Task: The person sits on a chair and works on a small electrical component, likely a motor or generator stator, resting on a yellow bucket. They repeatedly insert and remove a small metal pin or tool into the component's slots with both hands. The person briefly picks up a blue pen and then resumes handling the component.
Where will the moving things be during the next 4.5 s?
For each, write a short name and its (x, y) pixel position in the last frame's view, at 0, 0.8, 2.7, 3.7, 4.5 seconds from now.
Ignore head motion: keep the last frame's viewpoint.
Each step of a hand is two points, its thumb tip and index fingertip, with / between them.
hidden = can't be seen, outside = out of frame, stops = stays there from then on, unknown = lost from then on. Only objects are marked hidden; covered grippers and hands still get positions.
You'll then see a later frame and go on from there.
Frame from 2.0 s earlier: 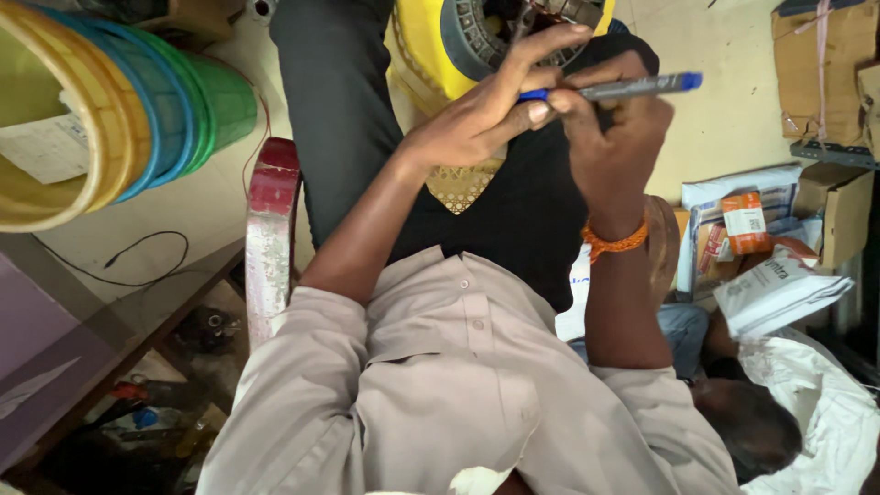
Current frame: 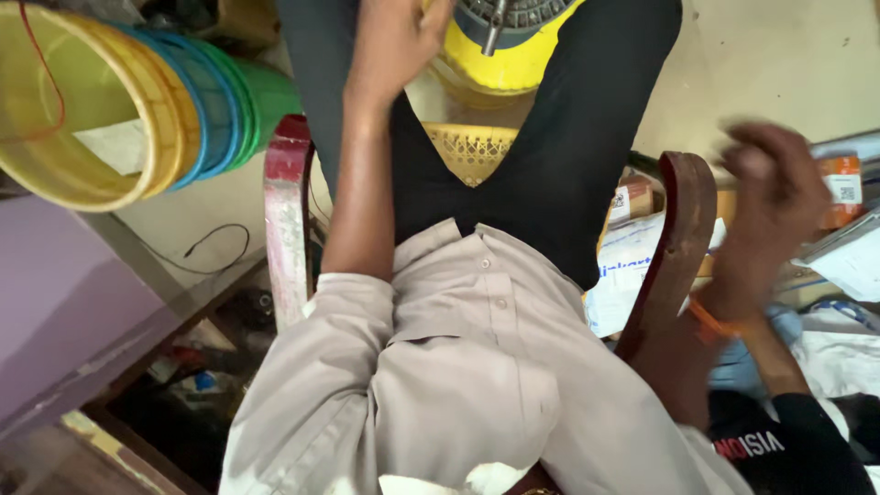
round metal motor stator with shaft: (512, 11) outside outside outside hidden
left hand: outside (532, 10)/outside outside outside unknown
right hand: (730, 142)/(729, 128) (547, 38)/(545, 42) outside outside (549, 26)/(539, 18)

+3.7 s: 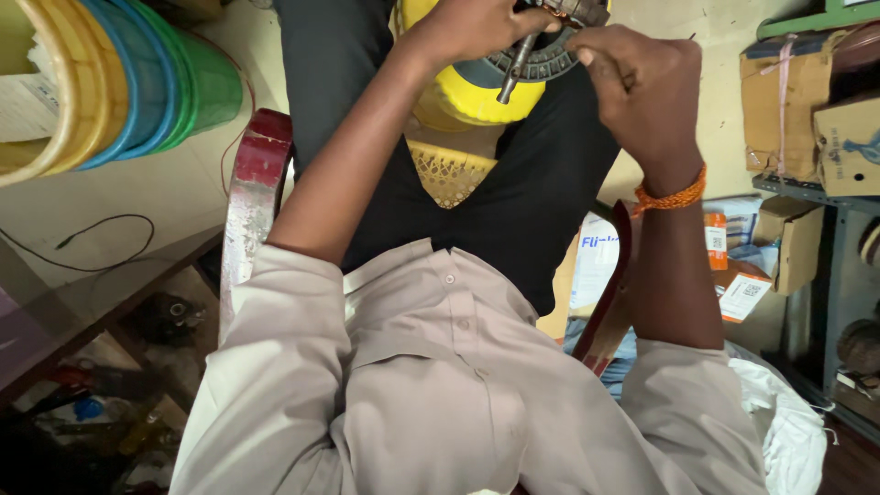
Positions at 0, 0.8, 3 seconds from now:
right hand: (589, 51)/(578, 50) (555, 78)/(548, 69) (607, 26)/(603, 19)

